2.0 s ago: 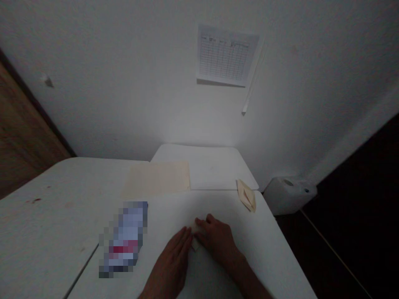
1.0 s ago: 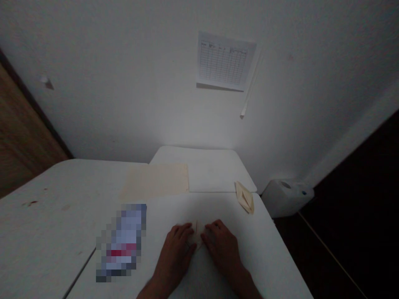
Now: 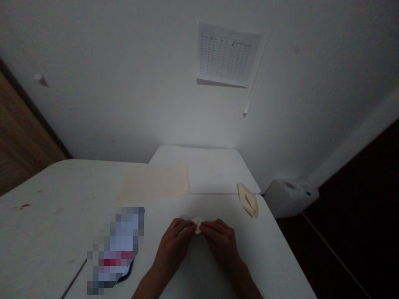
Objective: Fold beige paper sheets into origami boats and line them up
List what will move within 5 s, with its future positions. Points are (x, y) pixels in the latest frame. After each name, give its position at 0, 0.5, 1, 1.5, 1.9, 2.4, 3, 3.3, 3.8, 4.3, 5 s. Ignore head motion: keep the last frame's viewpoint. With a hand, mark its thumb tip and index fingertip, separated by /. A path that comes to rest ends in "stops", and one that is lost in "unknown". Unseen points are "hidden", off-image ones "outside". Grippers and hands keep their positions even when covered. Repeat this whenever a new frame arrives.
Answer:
beige paper origami boat: (198, 225) (198, 225) (199, 222) (198, 225) (199, 225) (198, 227) (198, 230) (199, 233) (200, 234) (200, 237) (198, 239)
left hand: (191, 231)/(199, 228) (191, 232)/(199, 229) (193, 234)/(197, 228) (192, 232)/(194, 221) (189, 231)/(192, 218) (182, 237)/(190, 216) (183, 233)/(190, 219) (185, 234)/(195, 222) (184, 239)/(199, 226) (192, 241)/(196, 222) (182, 237)/(191, 234)
right hand: (204, 231)/(197, 229) (206, 231)/(199, 229) (208, 232)/(201, 227) (205, 234)/(205, 228) (216, 225)/(212, 221) (219, 224)/(213, 220) (215, 226)/(209, 222) (213, 230)/(208, 218) (215, 231)/(205, 224) (213, 232)/(207, 229) (215, 237)/(205, 233)

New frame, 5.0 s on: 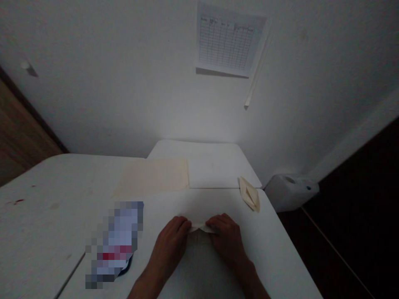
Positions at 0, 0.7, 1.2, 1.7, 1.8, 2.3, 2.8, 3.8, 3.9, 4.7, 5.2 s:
left hand: (183, 231)/(191, 228) (195, 240)/(202, 231) (189, 234)/(195, 222) (192, 229)/(195, 218) (192, 226)/(192, 220) (194, 227)/(196, 229) (195, 227)/(197, 234) (194, 228)/(195, 237) (194, 229)/(196, 237) (193, 227)/(196, 234) (192, 226)/(194, 234)
right hand: (216, 231)/(206, 227) (213, 237)/(203, 229) (208, 232)/(205, 230) (207, 226)/(206, 221) (208, 225)/(207, 221) (208, 227)/(206, 225) (209, 227)/(207, 229) (208, 230)/(206, 234) (208, 229)/(206, 234) (209, 227)/(208, 231) (212, 223)/(211, 230)

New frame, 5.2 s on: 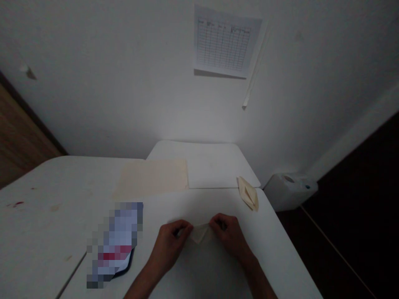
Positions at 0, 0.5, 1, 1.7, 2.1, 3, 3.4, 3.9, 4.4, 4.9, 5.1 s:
beige paper origami boat: (200, 233) (197, 228) (202, 227) (205, 227) (206, 226) (198, 227) (192, 229) (190, 229) (187, 229) (192, 228) (192, 228)
left hand: (192, 226)/(194, 234) (185, 225)/(184, 227) (190, 237)/(203, 230) (195, 237)/(204, 229) (195, 235)/(209, 225) (185, 241)/(192, 226) (181, 242)/(190, 226) (179, 247)/(185, 231) (169, 263)/(176, 244) (187, 247)/(194, 226) (189, 250)/(194, 227)
right hand: (211, 223)/(211, 229) (210, 222)/(206, 225) (213, 224)/(203, 220) (225, 238)/(219, 232) (212, 224)/(208, 224) (211, 223)/(207, 222) (201, 228)/(192, 223) (196, 233)/(184, 221) (197, 233)/(186, 221) (200, 234)/(191, 222) (197, 241)/(191, 223)

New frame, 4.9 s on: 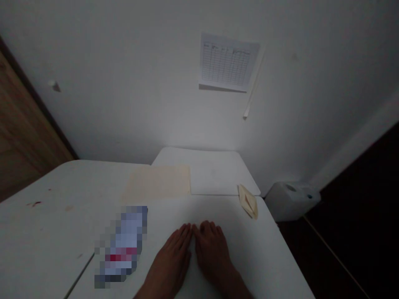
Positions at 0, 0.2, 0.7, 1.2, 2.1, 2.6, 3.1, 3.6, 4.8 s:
beige paper origami boat: (193, 233) (194, 233) (202, 231) (199, 232) (203, 230) (202, 228) (200, 228) (199, 248) (201, 248)
right hand: (200, 240)/(192, 228) (198, 247)/(193, 228) (216, 245)/(214, 225) (216, 244)/(215, 225) (225, 242)/(222, 232) (219, 223)/(217, 223) (217, 226)/(212, 224) (213, 225)/(210, 220) (209, 236)/(206, 234)

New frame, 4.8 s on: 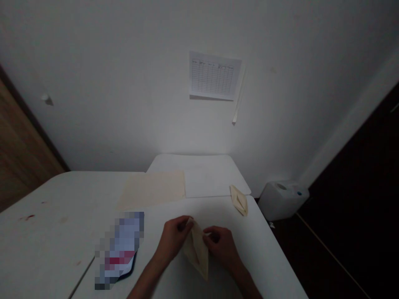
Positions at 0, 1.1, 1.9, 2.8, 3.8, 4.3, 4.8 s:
beige paper origami boat: (196, 248) (192, 231) (196, 234) (199, 239) (201, 234) stops
left hand: (194, 221)/(195, 222) (178, 224)/(181, 218) (183, 229)/(185, 227) (183, 236)/(181, 225) (201, 237)/(198, 239) (189, 231)/(188, 240) (194, 229)/(190, 226)
right hand: (204, 237)/(202, 235) (202, 243)/(201, 241) (211, 236)/(209, 242) (213, 234)/(209, 229) (205, 229)/(202, 235) (206, 229)/(203, 234) (205, 228)/(205, 230)

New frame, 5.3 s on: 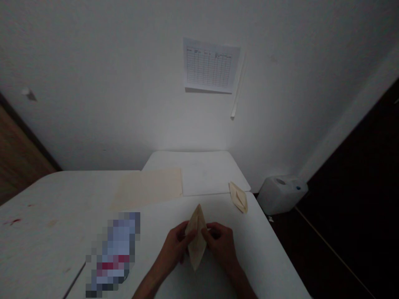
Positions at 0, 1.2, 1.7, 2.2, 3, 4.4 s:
beige paper origami boat: (196, 237) (201, 235) (200, 235) (200, 237) (200, 239) (194, 264)
left hand: (198, 229)/(198, 224) (192, 262)/(202, 251) (187, 260)/(199, 256) (196, 241)/(194, 243) (197, 235)/(194, 241) (192, 252)/(183, 264)
right hand: (202, 228)/(202, 229) (209, 226)/(207, 231) (208, 226)/(207, 232) (207, 227)/(206, 231) (205, 228)/(204, 232) (212, 240)/(209, 243)

